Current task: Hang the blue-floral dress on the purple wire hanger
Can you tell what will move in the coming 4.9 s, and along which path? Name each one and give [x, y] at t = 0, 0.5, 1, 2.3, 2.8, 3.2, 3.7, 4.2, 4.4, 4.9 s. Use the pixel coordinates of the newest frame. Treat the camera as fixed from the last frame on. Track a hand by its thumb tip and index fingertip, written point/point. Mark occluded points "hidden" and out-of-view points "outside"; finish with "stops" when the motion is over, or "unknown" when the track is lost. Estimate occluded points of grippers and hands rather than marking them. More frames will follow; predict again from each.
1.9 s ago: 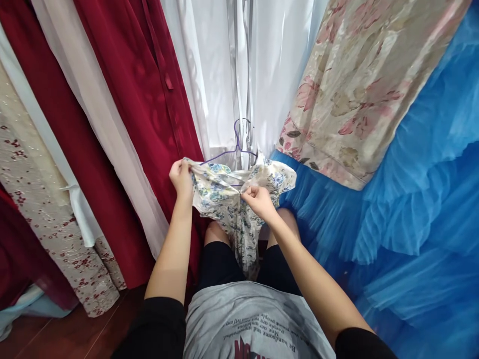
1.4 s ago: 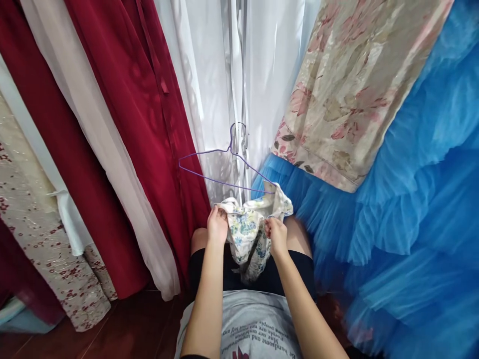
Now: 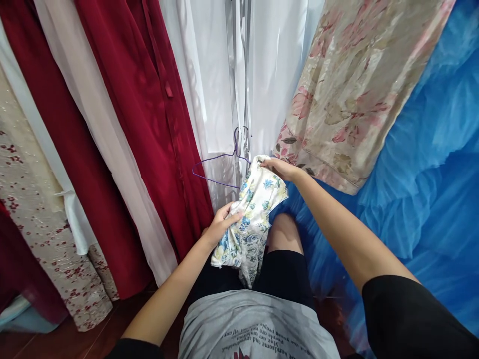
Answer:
blue-floral dress: [252, 214] [253, 217] [242, 210] [228, 225] [191, 248] [258, 210] [253, 221] [250, 216] stops
purple wire hanger: [234, 164] [234, 164] [234, 164] [204, 181] [195, 178] [273, 140] [253, 163] [250, 166] stops
left hand: [244, 215]/[244, 205] [222, 223]/[223, 217] [194, 170]/[196, 168] [200, 147]/[204, 171] [221, 130]/[232, 160] unknown
right hand: [260, 166]/[260, 166] [266, 167]/[262, 166] [267, 164]/[266, 161] [251, 194]/[238, 199] [261, 177]/[260, 180] [325, 159]/[322, 164] [310, 170]/[307, 176] [252, 229]/[252, 239] [256, 225]/[255, 235] [259, 235]/[263, 245]

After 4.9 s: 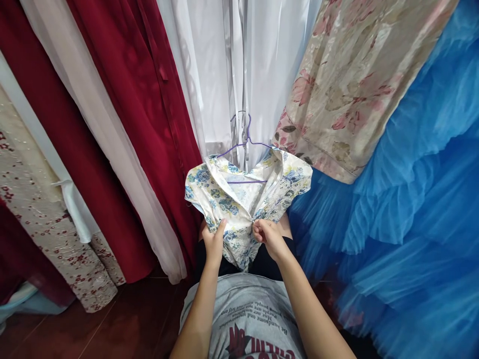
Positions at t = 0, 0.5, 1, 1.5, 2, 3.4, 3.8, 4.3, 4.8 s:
blue-floral dress: [245, 207] [249, 203] [248, 203] [246, 201] [246, 196] [256, 194] [268, 208] [263, 240] [267, 242]
left hand: [224, 220]/[219, 215] [248, 225]/[249, 223] [253, 227]/[254, 228] [248, 227]/[250, 229] [250, 227]/[251, 230] [200, 184]/[197, 188] [233, 194]/[234, 195] [268, 214]/[266, 196] [233, 229]/[225, 224]
right hand: [255, 223]/[258, 233] [254, 225]/[256, 235] [257, 223]/[255, 233] [254, 189]/[252, 196] [251, 155]/[251, 160] [247, 195]/[246, 205] [294, 207]/[289, 209] [264, 210]/[254, 215] [285, 235]/[279, 227]

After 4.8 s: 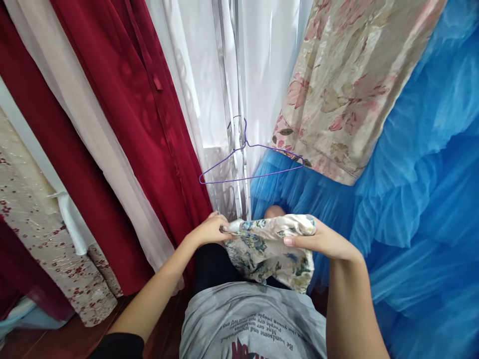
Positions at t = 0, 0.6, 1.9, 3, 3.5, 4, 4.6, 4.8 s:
blue-floral dress: [268, 249] [238, 214] [245, 211] hidden hidden [231, 213] [228, 209] [230, 209]
purple wire hanger: [249, 159] [249, 159] [249, 159] hidden hidden [228, 158] stops
left hand: [233, 236]/[225, 231] [203, 179]/[202, 181] [189, 174]/[194, 177] unknown
right hand: [286, 242]/[279, 234] [266, 182]/[267, 187] [292, 165]/[283, 164] [264, 315]/[239, 262] [288, 235]/[270, 239] [247, 220]/[248, 229] [238, 214]/[240, 221] [236, 216]/[240, 224]

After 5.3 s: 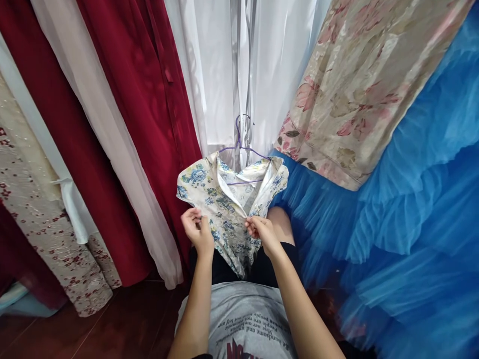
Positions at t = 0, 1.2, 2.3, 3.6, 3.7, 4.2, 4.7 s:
blue-floral dress: [232, 209] [239, 209] [244, 199] [269, 241] [265, 235] [257, 211] [242, 211]
left hand: [207, 215]/[201, 210] [233, 164]/[237, 162] unknown
right hand: [247, 218]/[246, 227] [240, 160]/[239, 169] [235, 201]/[233, 210] [300, 227]/[296, 222] [303, 219]/[299, 212] [274, 153]/[277, 156] [268, 164]/[266, 161]

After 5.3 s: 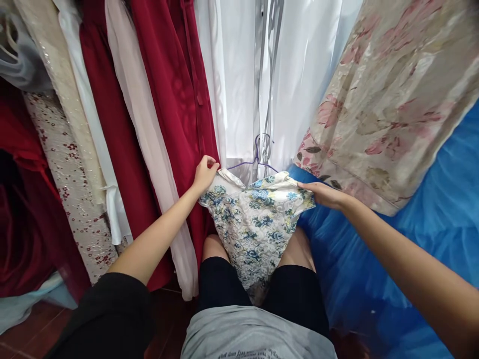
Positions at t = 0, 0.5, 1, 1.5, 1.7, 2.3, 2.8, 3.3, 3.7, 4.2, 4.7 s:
blue-floral dress: [256, 224] [261, 212] [192, 269] [207, 275] [218, 275] [268, 224] [268, 225] [260, 230] [264, 222] [268, 218] [265, 214]
purple wire hanger: [256, 168] [252, 154] [202, 199] [227, 215] [234, 215] [282, 159] [269, 162] [275, 173] stops
left hand: [217, 165]/[216, 163] [232, 163]/[231, 167] [220, 159]/[233, 175] [264, 176]/[268, 194] [264, 181]/[266, 193] [223, 207]/[241, 211] [248, 242]/[243, 227] [248, 250]/[239, 236] [271, 267]/[265, 249] [269, 251]/[265, 244] [275, 252]/[270, 256]
right hand: [297, 185]/[295, 190] [313, 149]/[312, 161] [268, 219]/[256, 198] [286, 211]/[284, 215] [295, 213]/[297, 219] [332, 173]/[328, 182] [319, 171]/[311, 175] [327, 195]/[323, 200] [269, 243]/[276, 255] [273, 243]/[274, 255] [274, 196]/[275, 201]

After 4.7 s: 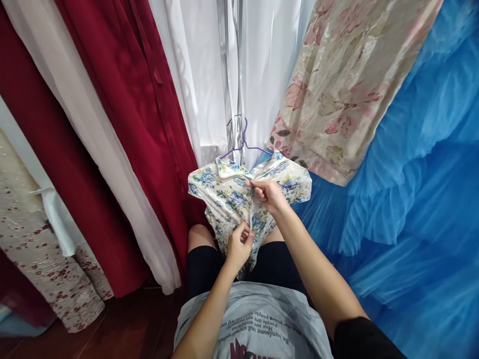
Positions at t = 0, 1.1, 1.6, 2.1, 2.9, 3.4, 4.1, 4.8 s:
blue-floral dress: [243, 199] [247, 202] [257, 200] [259, 196] [272, 202] [283, 215] [256, 241] [235, 215]
left hand: [255, 233]/[252, 237] [205, 146]/[207, 148] [214, 202]/[214, 206] [233, 210]/[232, 212] [260, 195]/[261, 196] [280, 203]/[282, 205] unknown
right hand: [251, 180]/[252, 185] [251, 187]/[252, 193] [269, 198]/[266, 200] [267, 205]/[264, 208] [286, 210]/[285, 215] [283, 202]/[274, 207] [273, 214]/[281, 216] [254, 184]/[262, 190]

